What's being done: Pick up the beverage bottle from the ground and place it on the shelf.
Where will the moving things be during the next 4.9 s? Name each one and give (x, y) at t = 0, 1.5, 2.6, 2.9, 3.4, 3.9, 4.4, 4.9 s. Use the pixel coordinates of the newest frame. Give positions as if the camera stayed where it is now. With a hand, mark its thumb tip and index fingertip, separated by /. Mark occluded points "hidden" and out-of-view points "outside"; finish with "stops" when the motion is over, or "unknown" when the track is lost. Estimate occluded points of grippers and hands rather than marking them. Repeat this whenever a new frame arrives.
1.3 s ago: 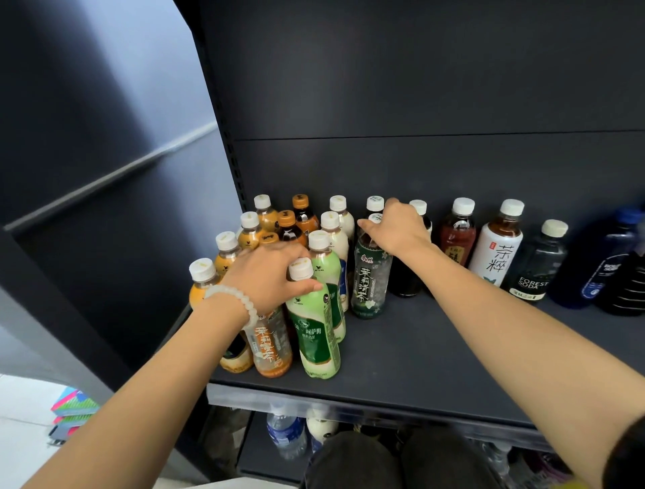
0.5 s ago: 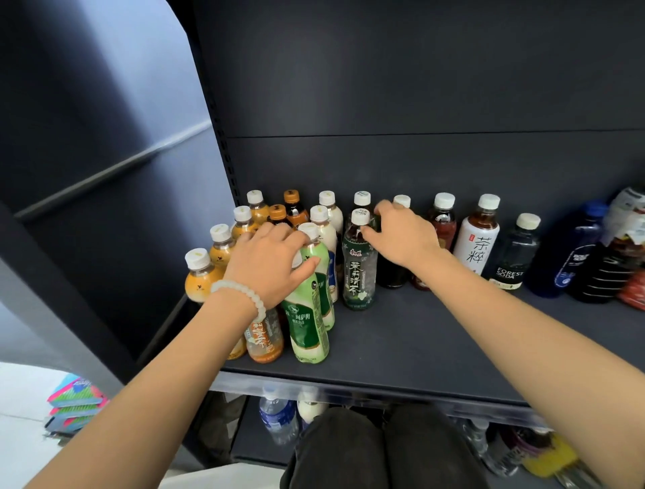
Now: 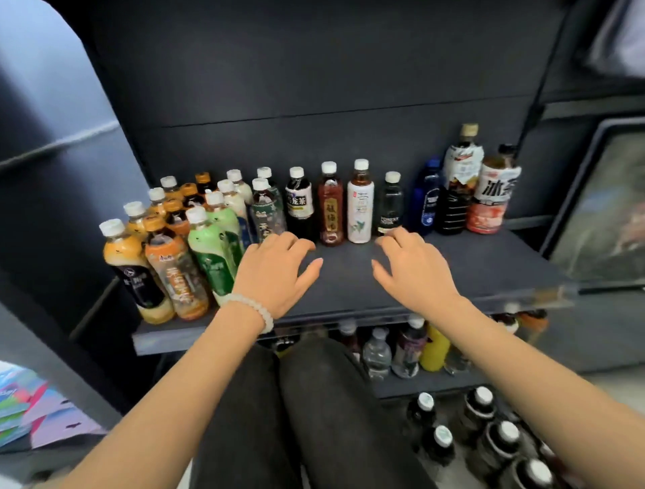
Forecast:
dark green jasmine tea bottle: (419, 418) (424, 411) (335, 281) (289, 257) (261, 264) stops
dark green jasmine tea bottle: (434, 454) (434, 449) (417, 265) (342, 228) (280, 228) (269, 226) (270, 232) (271, 231)
left hand: (321, 257)/(309, 248) (435, 402)/(423, 397) (355, 222)/(349, 222) (296, 204)/(292, 210) (264, 221)/(263, 218) (255, 221)/(249, 210) (251, 218)/(245, 206) (252, 217)/(250, 202)
right hand: (374, 260)/(381, 243) (433, 435)/(448, 433) (409, 208)/(427, 211) (330, 174)/(346, 181) (257, 192)/(272, 194) (246, 201)/(256, 203) (240, 200)/(256, 201) (241, 197)/(251, 200)

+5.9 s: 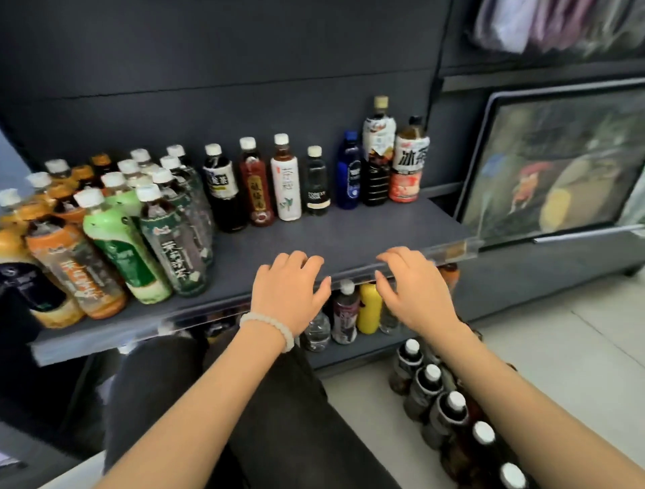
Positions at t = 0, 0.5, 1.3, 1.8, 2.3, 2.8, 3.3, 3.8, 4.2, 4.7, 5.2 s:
oolong tea bottle with orange cartoon: (405, 367) (405, 367) (412, 360) (404, 364) (371, 348) (289, 247) (227, 221) (224, 221) (224, 224) (222, 230) (223, 230)
oolong tea bottle with dark label: (424, 393) (424, 393) (427, 382) (419, 386) (403, 363) (353, 245) (261, 194) (230, 187) (227, 191) (222, 192) (220, 188)
left hand: (329, 274)/(321, 254) (422, 333)/(413, 323) (422, 348)/(412, 338) (413, 350)/(405, 347) (384, 324)/(379, 321) (296, 186)/(295, 191) (225, 164)/(222, 166) (216, 167)/(213, 169) (217, 170)/(213, 172) (214, 169)/(210, 172) (212, 165)/(204, 166)
right hand: (377, 274)/(381, 266) (467, 354)/(470, 348) (425, 370)/(438, 367) (417, 372)/(429, 371) (400, 344)/(410, 341) (342, 200)/(349, 198) (243, 149)/(252, 152) (206, 152)/(217, 154) (199, 158)/(211, 161) (194, 161)/(206, 163) (205, 158)/(210, 159)

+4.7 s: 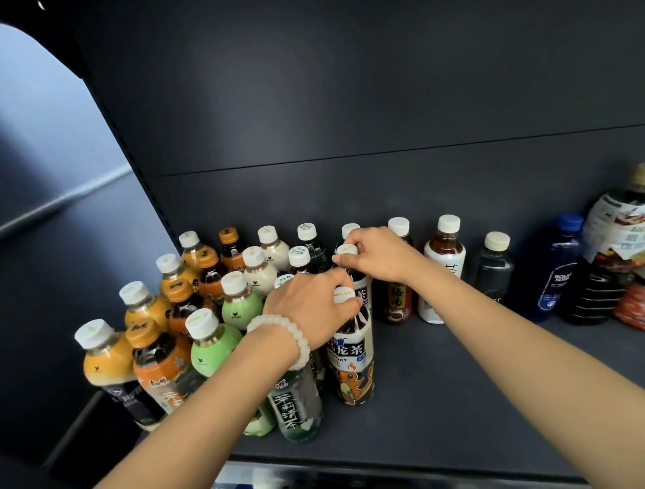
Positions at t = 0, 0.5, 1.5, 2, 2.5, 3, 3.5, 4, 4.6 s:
oolong tea bottle with orange cartoon: (351, 353) (352, 352) (344, 325) (344, 325) (344, 325) (344, 325) (344, 325) (344, 325) hidden
oolong tea bottle with dark label: (355, 282) (352, 277) (350, 263) stops
oolong tea bottle with blue cartoon: outside outside outside outside outside outside outside outside (341, 410)
red plum drink bottle: outside outside outside outside outside outside outside outside (414, 330)
left hand: (361, 290)/(354, 288) (359, 287)/(346, 276) outside outside outside outside outside (534, 397)/(497, 398) (363, 325)/(345, 326)
right hand: (331, 256)/(345, 257) (346, 256)/(351, 252) outside outside outside outside outside outside (411, 261)/(425, 264)

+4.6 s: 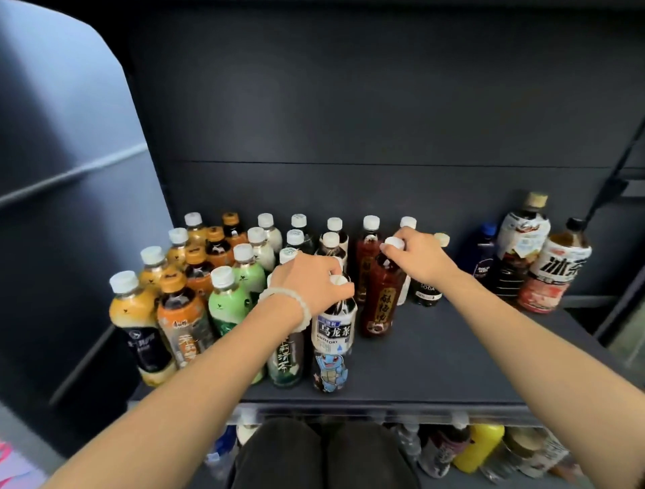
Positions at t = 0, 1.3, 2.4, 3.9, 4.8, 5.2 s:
oolong tea bottle with blue cartoon: (333, 338) (342, 355) stops
red plum drink bottle: (383, 290) (391, 267) stops
red plum drink bottle: outside outside outside outside (466, 387) (388, 343)
red plum drink bottle: outside outside outside outside (569, 386) (448, 313)
left hand: (350, 280)/(336, 283) (365, 289)/(360, 261) outside outside (513, 350)/(509, 336) (413, 302)/(410, 293)
right hand: (383, 244)/(391, 248) (401, 282)/(406, 274) outside outside (585, 321)/(585, 319) (443, 258)/(450, 260)

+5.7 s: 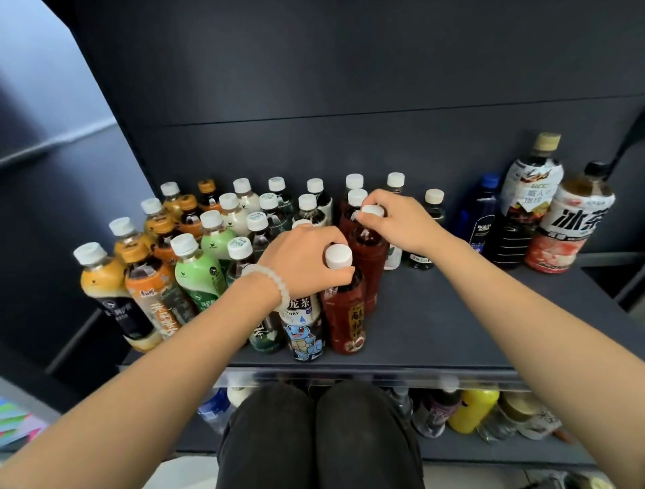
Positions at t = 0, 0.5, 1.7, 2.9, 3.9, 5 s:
red plum drink bottle: (344, 302) (347, 303) (354, 301) (362, 299) (369, 297) (369, 297)
red plum drink bottle: (368, 257) (360, 247) (362, 243) (369, 232) (360, 228) (360, 228)
left hand: (351, 270)/(347, 254) (350, 267)/(351, 247) (362, 264)/(353, 241) (372, 258)/(367, 237) (396, 254)/(377, 252) outside
right hand: (356, 214)/(362, 214) (344, 218)/(361, 212) (340, 218)/(359, 219) (349, 215)/(369, 215) (418, 250)/(424, 239) outside

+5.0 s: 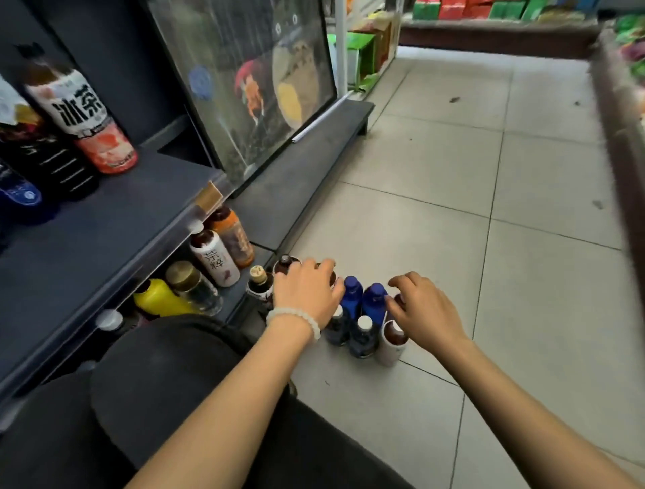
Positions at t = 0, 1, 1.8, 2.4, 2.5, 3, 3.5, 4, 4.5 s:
white-label tea bottle with green leaf print: (392, 343) (396, 322) (349, 347) outside outside outside outside outside outside
white-label tea bottle with red print: hidden (402, 301) (405, 303) (190, 219) (129, 205) outside outside outside outside
left hand: (340, 272)/(329, 262) (405, 327)/(395, 315) (367, 306)/(357, 291) outside outside outside outside outside outside
right hand: (387, 290)/(389, 279) (397, 297)/(405, 295) (398, 270)/(402, 260) (137, 147)/(166, 150) (68, 136)/(101, 138) outside outside outside outside

